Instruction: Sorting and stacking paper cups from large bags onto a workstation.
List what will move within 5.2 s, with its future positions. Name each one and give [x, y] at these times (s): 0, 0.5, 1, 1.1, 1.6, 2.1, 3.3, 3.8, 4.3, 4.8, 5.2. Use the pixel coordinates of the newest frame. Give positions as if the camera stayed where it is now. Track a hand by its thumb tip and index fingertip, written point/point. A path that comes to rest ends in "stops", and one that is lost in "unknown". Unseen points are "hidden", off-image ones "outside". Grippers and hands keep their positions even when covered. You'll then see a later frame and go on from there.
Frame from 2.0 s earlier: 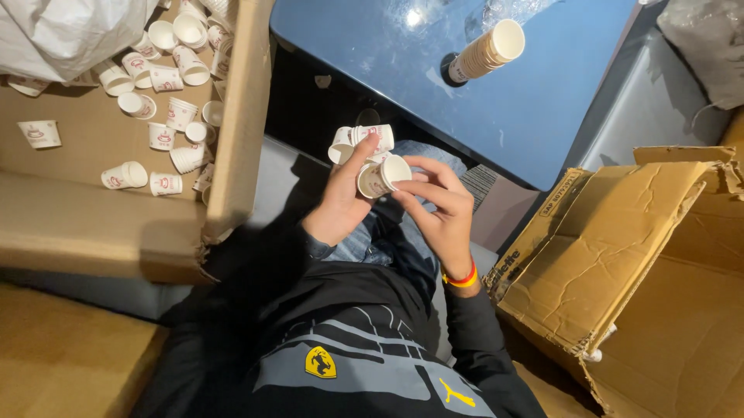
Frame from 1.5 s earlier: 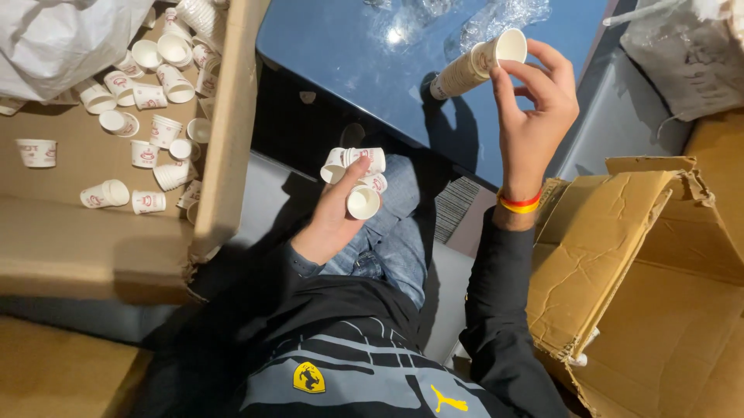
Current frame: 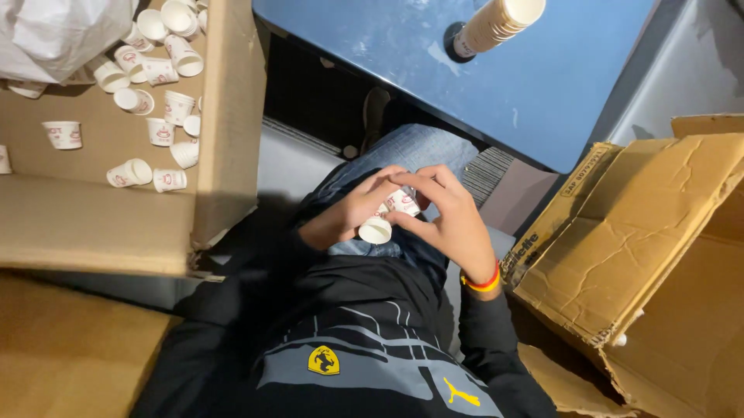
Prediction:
small bunch of paper cups: [388, 212] [399, 187] [437, 184] [441, 183] [442, 207] [447, 199] [382, 173] [384, 164] [386, 161] [390, 156] [394, 156]
white paper cup: hidden hidden hidden hidden hidden hidden [580, 55] [522, 2] [522, 2] hidden hidden
white paper cup: hidden hidden hidden hidden hidden hidden hidden hidden [541, 42] outside outside
left hand: [393, 178]/[410, 178] [370, 146]/[385, 143] [385, 167]/[398, 149] [392, 172]/[401, 141] [397, 171]/[395, 167] [398, 207]/[405, 170] [393, 187]/[401, 152] [390, 170]/[400, 140] [391, 166]/[400, 134] [393, 163]/[404, 132] [395, 161]/[407, 128]
right hand: [393, 218]/[397, 179] [400, 216]/[416, 202] [419, 198]/[437, 182] [427, 195]/[446, 177] [416, 215]/[444, 185] [428, 215]/[446, 182] [577, 84]/[581, 75] [488, 98]/[504, 65] [542, 75]/[545, 70] [481, 103]/[489, 78] [421, 175]/[424, 153]

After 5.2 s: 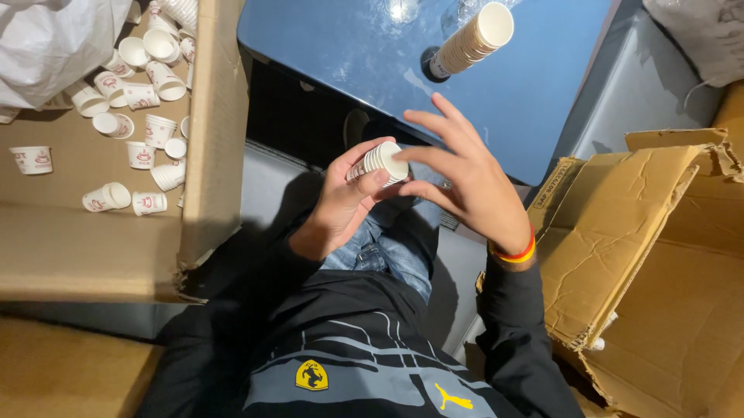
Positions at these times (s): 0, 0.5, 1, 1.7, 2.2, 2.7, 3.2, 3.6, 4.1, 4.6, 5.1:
tall stack of paper cups: [467, 44] [467, 44] [467, 44] [467, 44] [467, 44] [467, 44] [467, 44] [467, 44] [490, 57] [493, 84] [493, 84]
small bunch of paper cups: [379, 166] [376, 169] [377, 164] [380, 167] [379, 167] [382, 165] [383, 119] [370, 28] [352, 43] stops
clear plastic sleeve: hidden hidden hidden hidden hidden outside outside outside outside [437, 13] [434, 224]
white paper cup: hidden hidden [388, 158] [500, 16] [500, 16] hidden hidden hidden hidden hidden hidden
white paper cup: hidden hidden hidden hidden [432, 105] [509, 3] [509, 3] hidden hidden hidden hidden
white paper cup: hidden hidden hidden hidden hidden hidden [540, 8] [508, 0] hidden hidden hidden
left hand: [381, 170]/[391, 140] [379, 171]/[391, 143] [381, 166]/[392, 141] [380, 168]/[392, 140] [376, 166]/[387, 140] [377, 167]/[389, 139] [395, 129]/[384, 95] [392, 44]/[358, 25] outside [374, 1]/outside [378, 222]/[397, 202]
right hand: [406, 182]/[408, 161] [517, 33]/[524, 28] [405, 182]/[404, 165] [491, 64]/[499, 47] [452, 127]/[457, 119] [498, 60]/[509, 34] [527, 44]/[536, 35] [484, 33]/outside [458, 70]/[522, 12] [473, 125]/[583, 112] [458, 206]/[466, 199]

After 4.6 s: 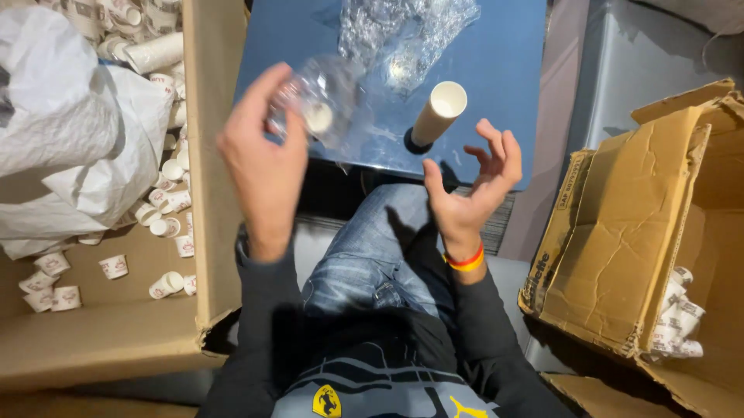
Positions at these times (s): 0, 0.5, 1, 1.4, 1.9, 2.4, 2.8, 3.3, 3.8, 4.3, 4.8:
tall stack of paper cups: [438, 114] [438, 114] [438, 114] [438, 114] [438, 114] [438, 114] [438, 114] [438, 114] [438, 114] [433, 123] [445, 188]
clear plastic sleeve: [316, 102] [395, 258] [376, 270] [376, 276] [372, 274] [372, 271] [369, 271] [376, 283] [375, 277] [355, 237] [361, 235]
left hand: [290, 100]/[281, 69] [358, 265]/[376, 242] [373, 264]/[372, 250] [378, 279]/[379, 257] [372, 269]/[379, 238] [380, 296]/[401, 248] [379, 291]/[391, 258] [379, 300]/[396, 270] [380, 301]/[396, 265] [387, 243]/[370, 216] [383, 243]/[368, 211]
right hand: [419, 161]/[498, 128] [431, 235]/[435, 227] [396, 266]/[417, 230] [400, 286]/[409, 280] [401, 298]/[401, 280] [391, 293]/[380, 279] [385, 297]/[374, 281] [384, 308]/[366, 292] [382, 324]/[369, 294] [399, 150]/[464, 98] [420, 216]/[510, 165]

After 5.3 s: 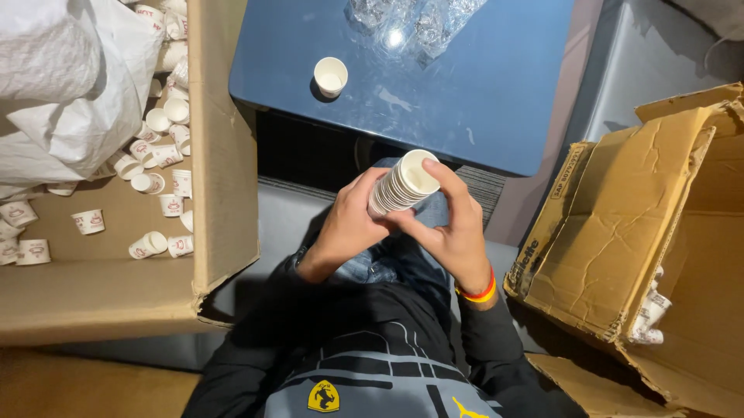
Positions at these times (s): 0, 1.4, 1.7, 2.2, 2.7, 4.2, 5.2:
tall stack of paper cups: [401, 186] [399, 227] [414, 211] [421, 217] [437, 277] [436, 282] hidden
clear plastic sleeve: [378, 221] [399, 236] [414, 202] [421, 213] [439, 278] [435, 282] hidden
left hand: [406, 217]/[397, 172] [416, 261]/[412, 154] [413, 243]/[412, 164] [414, 208]/[417, 196] [420, 249]/[421, 245] [434, 290]/[438, 269] [348, 90]/[314, 55]
right hand: [395, 215]/[436, 157] [419, 234]/[416, 219] [430, 223]/[431, 213] [440, 219]/[441, 204] [475, 254]/[477, 244] [443, 260]/[444, 255] [667, 280]/[724, 284]

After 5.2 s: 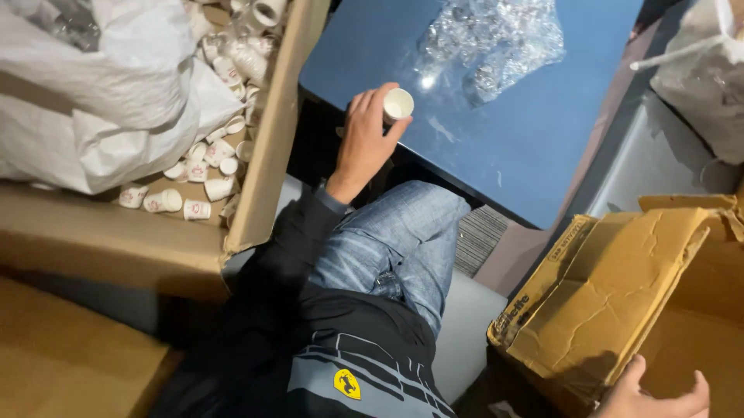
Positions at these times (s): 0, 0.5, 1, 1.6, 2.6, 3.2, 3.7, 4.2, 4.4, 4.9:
small bunch of paper cups: [396, 106] [425, 235] [405, 207] [394, 181] [439, 211] [478, 125] [487, 121] [501, 132] [503, 155] [500, 161]
few nested paper cups: hidden hidden hidden [198, 134] [448, 210] hidden hidden hidden hidden hidden
left hand: [406, 118]/[388, 81] [423, 249]/[427, 218] [383, 201]/[390, 183] [390, 178]/[409, 175] [444, 205]/[460, 191] [418, 270]/[424, 242] unknown
right hand: [640, 363]/[690, 376] [310, 179]/[298, 150] [233, 171]/[227, 174] [227, 140]/[213, 123] [437, 232]/[434, 215] [463, 135]/[477, 127] [470, 132]/[501, 105] [483, 141]/[520, 118] [484, 163]/[526, 142] [482, 167]/[524, 149]

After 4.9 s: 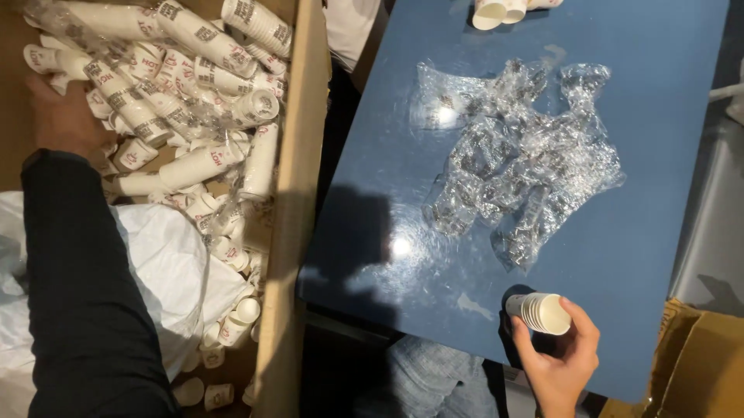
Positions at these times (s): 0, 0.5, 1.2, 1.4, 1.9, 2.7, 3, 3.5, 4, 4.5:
small bunch of paper cups: [538, 312] [533, 310] [543, 297] [552, 287] [629, 379] stops
handful of nested printed cups: hidden hidden outside outside [461, 315] [536, 403] outside outside outside outside
left hand: [118, 140]/[81, 99] [131, 138]/[119, 135] [29, 105]/outside outside [493, 328]/[514, 297] outside outside/[533, 407] outside outside outside
right hand: [517, 319]/[567, 298] [511, 318]/[561, 296] [517, 301]/[559, 280] [523, 289]/[564, 269] outside [521, 405]/[561, 382] outside outside outside outside

